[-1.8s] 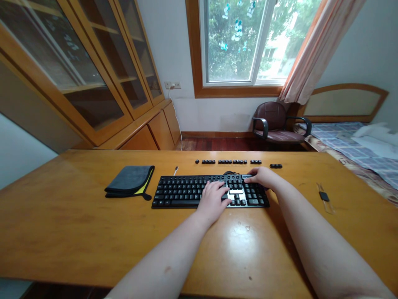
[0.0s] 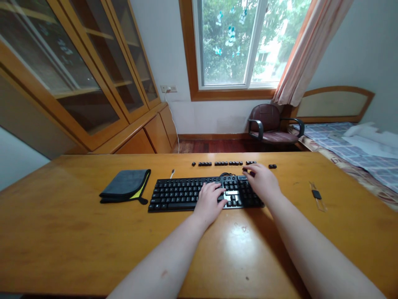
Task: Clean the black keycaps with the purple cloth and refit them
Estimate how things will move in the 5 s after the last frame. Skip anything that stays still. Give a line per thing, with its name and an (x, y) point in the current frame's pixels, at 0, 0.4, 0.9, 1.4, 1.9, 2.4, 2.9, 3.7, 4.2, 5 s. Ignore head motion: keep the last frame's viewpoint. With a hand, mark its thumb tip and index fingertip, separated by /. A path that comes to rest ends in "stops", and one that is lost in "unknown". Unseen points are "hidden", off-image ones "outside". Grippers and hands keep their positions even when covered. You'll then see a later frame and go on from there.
black keycap: (245, 169) (227, 194) (226, 192) stops
left hand: (226, 200)/(226, 190) (226, 197)/(229, 191) (224, 195)/(227, 190) (223, 192)/(226, 187) (225, 194)/(224, 189) (224, 194)/(224, 191) (224, 194)/(226, 192) (226, 196)/(225, 192) (227, 196)/(226, 189) (224, 192)/(225, 186)
right hand: (246, 173)/(245, 169) (229, 199)/(224, 195) (230, 196)/(227, 193) (237, 193)/(237, 183) (232, 192)/(231, 184) (228, 196)/(226, 182) (228, 196)/(228, 191) (231, 194)/(228, 190) (233, 192)/(230, 190) (232, 193)/(230, 186)

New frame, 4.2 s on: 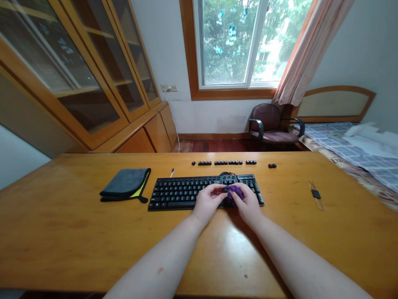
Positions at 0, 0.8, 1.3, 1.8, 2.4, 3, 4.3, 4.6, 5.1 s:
black keycap: (226, 189) (225, 188) (226, 191) (226, 192) (227, 193) (226, 190) (220, 197) stops
left hand: (226, 195)/(225, 188) (224, 191)/(225, 185) (227, 195)/(227, 190) (226, 195)/(226, 191) (227, 196)/(227, 191) (225, 195)/(225, 189) (223, 201)/(226, 191) (221, 202)/(227, 194) (224, 201)/(223, 198)
right hand: (232, 191)/(229, 189) (231, 192)/(229, 185) (230, 194)/(227, 188) (231, 193)/(228, 190) (231, 192)/(230, 193) (235, 190)/(231, 185) (226, 196)/(229, 195) (224, 199)/(231, 196) (229, 192)/(234, 197)

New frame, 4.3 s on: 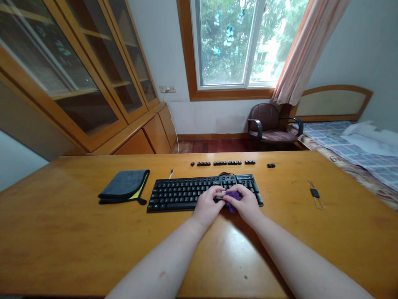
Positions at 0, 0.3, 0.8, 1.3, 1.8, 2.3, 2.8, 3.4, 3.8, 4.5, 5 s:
purple cloth: (233, 199) (233, 200) (234, 201) (238, 197) (235, 205) (237, 200) (236, 201) (249, 184) (256, 176) hidden hidden
black keycap: (219, 198) (220, 200) (220, 200) (228, 195) (226, 191) (226, 192) (225, 188) (245, 174) (245, 180) (244, 181) hidden
left hand: (222, 201)/(225, 192) (221, 202)/(226, 194) (224, 202)/(223, 199) (228, 200)/(221, 195) (224, 196)/(223, 191) (224, 193)/(228, 188) (223, 194)/(223, 181) (226, 199)/(228, 188) stops
right hand: (225, 196)/(228, 195) (223, 199)/(230, 197) (228, 193)/(233, 198) (236, 188)/(236, 191) (232, 195)/(226, 187) (229, 197)/(230, 195) (229, 198)/(224, 192) (248, 175)/(246, 173) (247, 180)/(245, 177) (248, 182)/(244, 182) (249, 184)/(244, 184)

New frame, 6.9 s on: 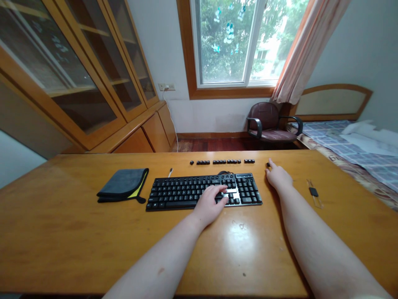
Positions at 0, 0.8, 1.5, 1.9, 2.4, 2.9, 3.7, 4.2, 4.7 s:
black keycap: (268, 164) (260, 167) (224, 193) (225, 190) (226, 192) (223, 190) (225, 194) stops
right hand: (267, 168)/(271, 161) (260, 170)/(259, 168) (229, 198)/(222, 191) (236, 197)/(236, 185) (236, 188)/(232, 182) (229, 196)/(226, 184) (230, 195)/(230, 195) (231, 195)/(225, 188) (231, 194)/(229, 195)

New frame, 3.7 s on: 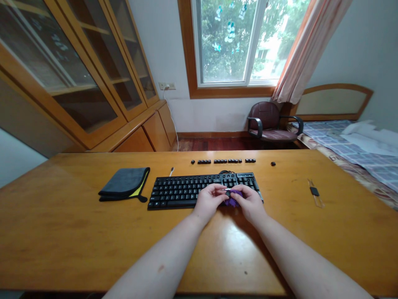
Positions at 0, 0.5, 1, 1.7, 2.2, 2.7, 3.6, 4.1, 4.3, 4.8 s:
purple cloth: (234, 199) (230, 196) (232, 199) (234, 191) (232, 194) (231, 197) (232, 198) (235, 195) (235, 188) (232, 194)
right hand: (231, 194)/(231, 194) (232, 194)/(227, 187) (232, 193)/(231, 194) (236, 190)/(234, 184) (235, 190)/(231, 185) (231, 194)/(229, 191) (231, 195)/(230, 192) (235, 190)/(232, 189) (242, 186)/(236, 181) (231, 194)/(228, 187)

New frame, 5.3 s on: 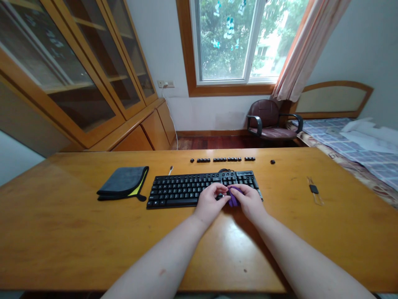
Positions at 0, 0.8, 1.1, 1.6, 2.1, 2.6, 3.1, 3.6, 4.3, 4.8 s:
purple cloth: (234, 197) (236, 196) (238, 196) (237, 196) (239, 196) (237, 194) (239, 194) (237, 194) (258, 174) (256, 177)
black keycap: (227, 193) (226, 188) (227, 188) (228, 192) (227, 188) (227, 189) (226, 188) (226, 187) (249, 171) (249, 177)
left hand: (228, 197)/(227, 192) (226, 193)/(224, 187) (225, 192)/(225, 185) (226, 194)/(229, 188) (224, 192)/(225, 184) (223, 190)/(226, 185) (224, 193)/(224, 182) (225, 193)/(223, 180) (222, 190)/(221, 180) (221, 189)/(220, 180)
right hand: (230, 189)/(228, 188) (237, 186)/(233, 184) (232, 190)/(229, 185) (231, 192)/(229, 188) (231, 191)/(229, 187) (230, 193)/(226, 187) (231, 193)/(229, 184) (231, 193)/(227, 185) (253, 171)/(249, 167) (251, 179)/(247, 177)

